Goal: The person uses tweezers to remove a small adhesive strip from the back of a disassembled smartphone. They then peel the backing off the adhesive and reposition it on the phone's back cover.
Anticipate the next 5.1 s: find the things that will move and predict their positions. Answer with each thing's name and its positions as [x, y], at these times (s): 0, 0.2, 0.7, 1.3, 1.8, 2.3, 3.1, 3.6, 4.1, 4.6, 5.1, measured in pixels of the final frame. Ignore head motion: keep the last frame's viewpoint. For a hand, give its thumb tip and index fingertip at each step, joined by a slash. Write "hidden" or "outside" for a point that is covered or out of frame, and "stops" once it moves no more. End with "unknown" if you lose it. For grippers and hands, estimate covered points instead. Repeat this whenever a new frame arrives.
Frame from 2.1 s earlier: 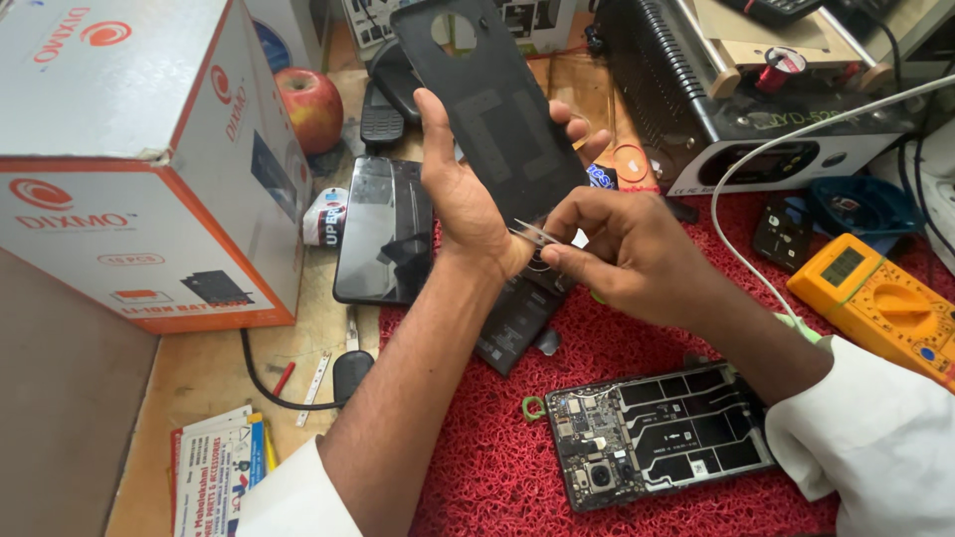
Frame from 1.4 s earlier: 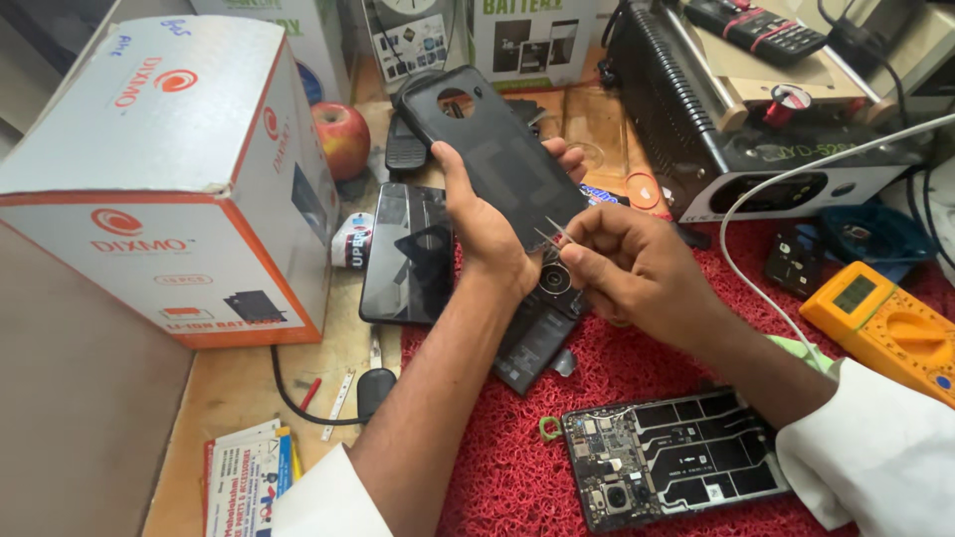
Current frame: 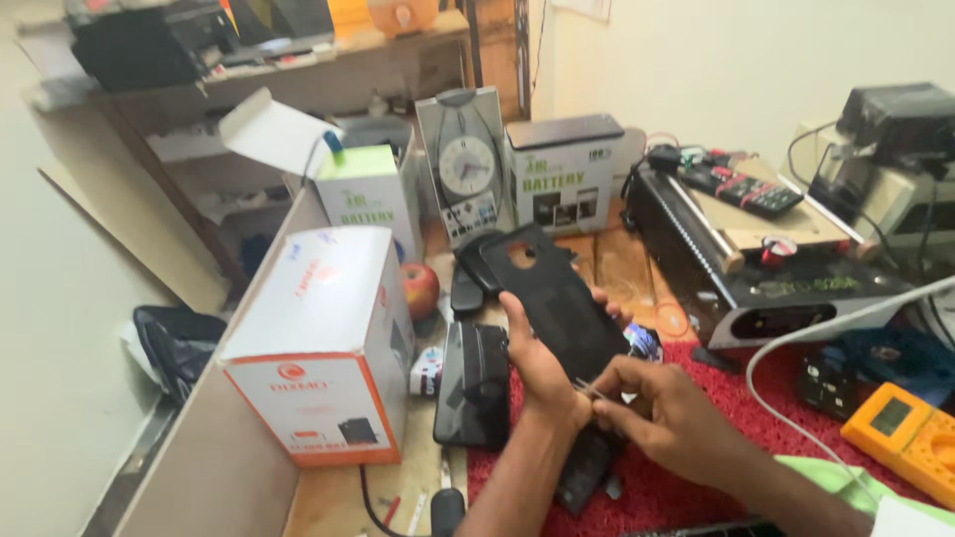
black phone back cover: [555, 303] [561, 298] [554, 307] [536, 287] [548, 287] [544, 286] [542, 284] [545, 279] stops
metal tweezers: [592, 392] [594, 388] [599, 383] [600, 357] [606, 368] [598, 367] [608, 357] [619, 343] [621, 339] stops
left hand: [496, 296]/[583, 287] [501, 289]/[587, 285] [503, 294]/[588, 298] [500, 285]/[572, 282] [504, 288]/[587, 274] [500, 289]/[571, 267] [536, 277]/[564, 268] [553, 280]/[573, 319] [553, 279]/[579, 303] [553, 276]/[578, 313] [560, 277]/[583, 295]
right hand: [602, 413]/[597, 409] [600, 406]/[598, 402] [600, 400]/[599, 382] [601, 364]/[601, 351] [612, 378]/[613, 366] [609, 380]/[609, 378] [608, 371]/[608, 357] [619, 351]/[619, 349] [626, 352]/[623, 347] stops

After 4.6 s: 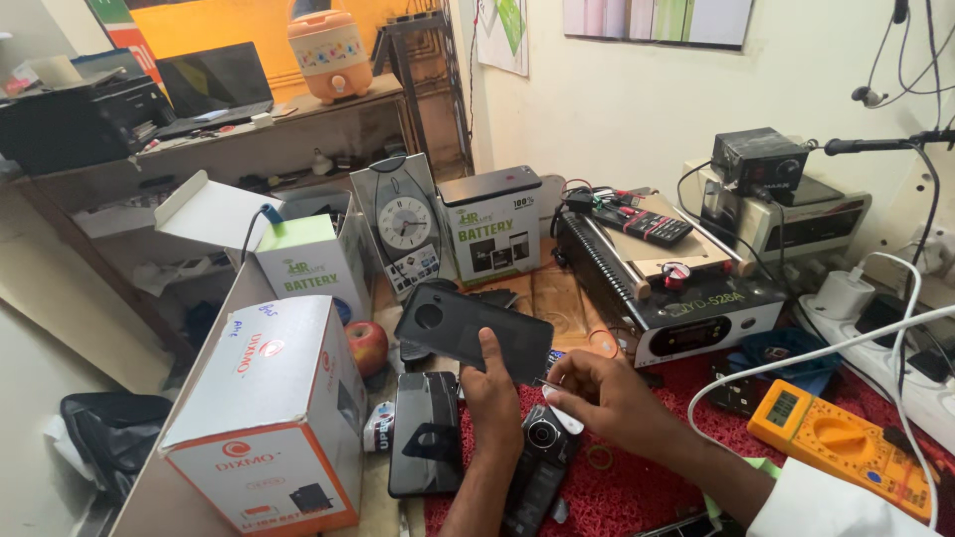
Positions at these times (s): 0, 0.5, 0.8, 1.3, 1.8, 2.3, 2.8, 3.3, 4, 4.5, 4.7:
metal tweezers: [552, 386] [555, 383] [558, 381] [567, 379] [568, 368] [572, 373] [568, 368] [566, 369] [569, 375] stops
left hand: [483, 332]/[511, 364] [488, 333]/[514, 345] [494, 334]/[514, 338] [506, 331]/[517, 329] [504, 331]/[515, 328] [506, 332]/[510, 329] [507, 328]/[516, 327] [508, 330]/[514, 330] [504, 333]/[519, 340] stops
right hand: [554, 394]/[552, 391] [555, 391]/[555, 388] [560, 386]/[557, 387] [567, 376]/[564, 372] [570, 367]/[567, 364] [567, 374]/[566, 367] [565, 373]/[568, 364] [567, 376]/[566, 366] [568, 381]/[567, 369] [568, 389]/[574, 375] [564, 388]/[572, 376]

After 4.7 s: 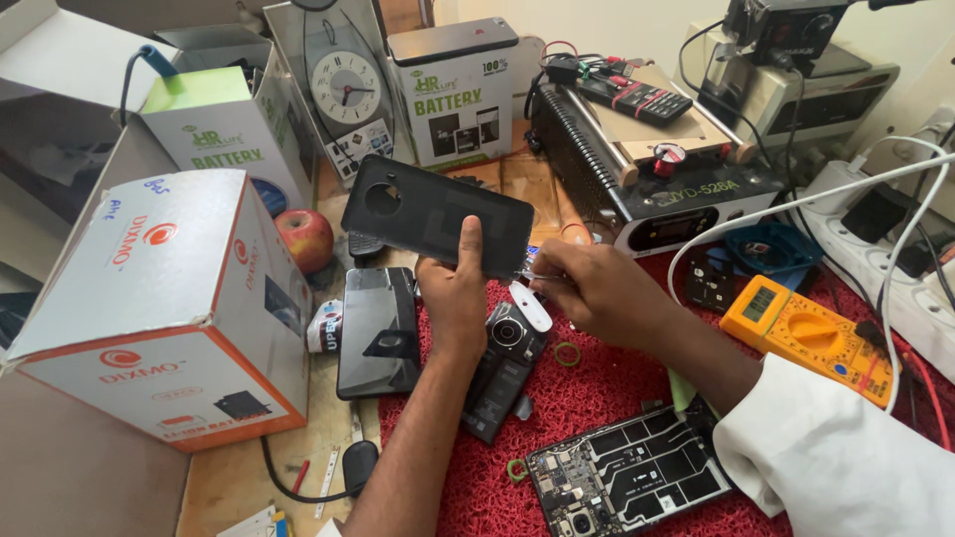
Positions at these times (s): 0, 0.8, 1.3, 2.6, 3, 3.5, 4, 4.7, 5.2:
right hand: [533, 284]/[542, 271] [538, 291]/[546, 281] [538, 297]/[544, 294] [538, 294]/[546, 283] [538, 296]/[546, 278] [536, 288]/[537, 277] stops

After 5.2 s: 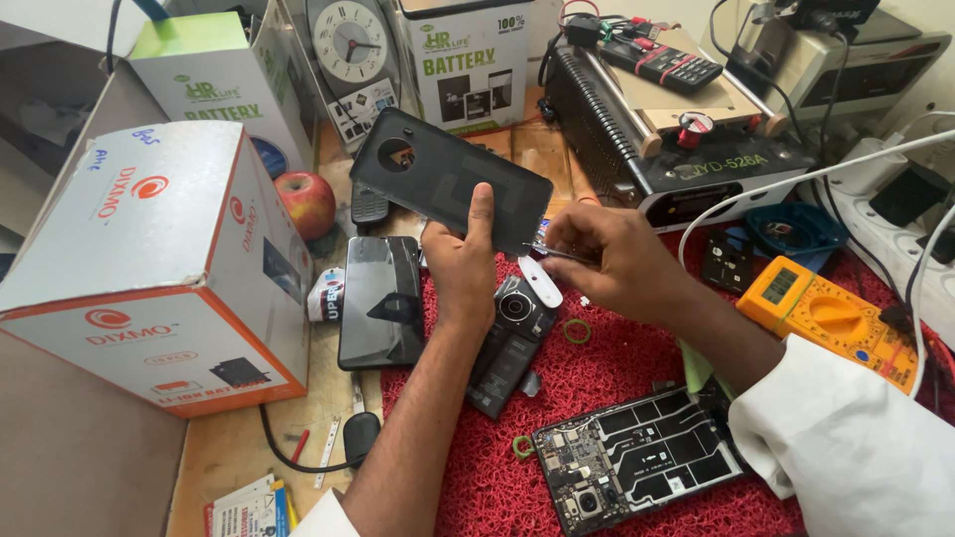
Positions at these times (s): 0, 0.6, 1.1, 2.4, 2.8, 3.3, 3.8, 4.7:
black phone back cover: [452, 180] [454, 182] [446, 183] [552, 237] [573, 274] [522, 290] [580, 329] [580, 329]
metal tweezers: [557, 252] [560, 242] [548, 283] [611, 223] [627, 269] [581, 251] [562, 229] [533, 241]
left hand: [482, 190]/[495, 201] [480, 189]/[493, 201] [465, 187]/[480, 194] [548, 234]/[526, 203] [571, 269]/[575, 244] [531, 216]/[519, 223] [569, 212]/[584, 210] [539, 201]/[560, 210]
right hand: [547, 266]/[553, 245] [555, 251]/[555, 234] [540, 295]/[542, 278] [602, 214]/[596, 215] [604, 231]/[594, 237] [595, 179]/[584, 186] [595, 186]/[583, 185] [628, 288]/[601, 276]

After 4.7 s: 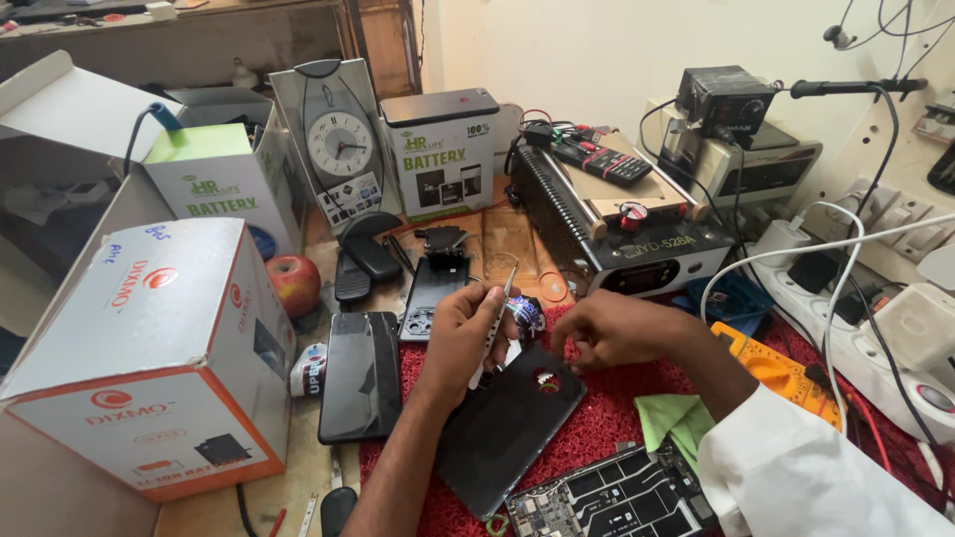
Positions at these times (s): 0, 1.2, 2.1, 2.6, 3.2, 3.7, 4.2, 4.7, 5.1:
metal tweezers: [494, 325] [507, 303] [515, 306] [517, 301] [515, 303] [516, 299] [514, 292] [518, 299] [518, 299]
small razor blade: hidden [525, 282] [527, 295] [525, 292] [524, 290] [522, 287] [539, 267] [528, 291] [525, 291]
left hand: [497, 290]/[517, 296] [519, 305]/[521, 281] [531, 305]/[535, 302] [529, 299]/[531, 295] [529, 299]/[530, 298] [529, 293]/[527, 299] [506, 287]/[526, 306] [523, 302]/[530, 294] [528, 298]/[528, 291]
right hand: [583, 365]/[559, 355] [557, 278]/[549, 276] [549, 283]/[546, 298] [547, 284]/[541, 297] [548, 282]/[542, 297] [546, 283]/[542, 294] [563, 261]/[557, 275] [548, 285]/[545, 299] [548, 284]/[544, 296]

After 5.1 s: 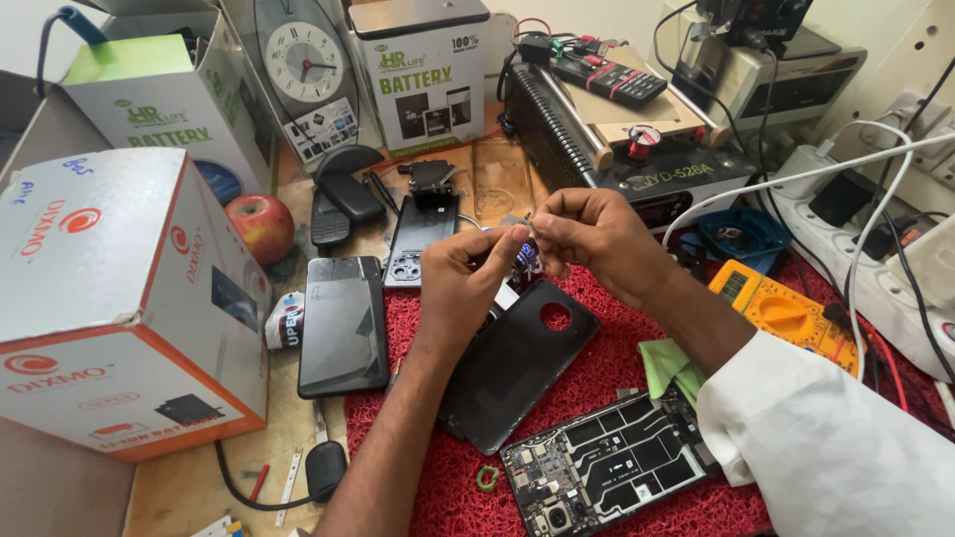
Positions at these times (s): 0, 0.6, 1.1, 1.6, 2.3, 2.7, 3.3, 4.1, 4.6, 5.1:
left hand: [522, 233]/[521, 226] [521, 236]/[521, 234] [524, 237]/[524, 237] [506, 234]/[517, 238] [521, 238]/[524, 231] [522, 238]/[524, 229] [517, 228]/[511, 249] [520, 237]/[520, 227] stops

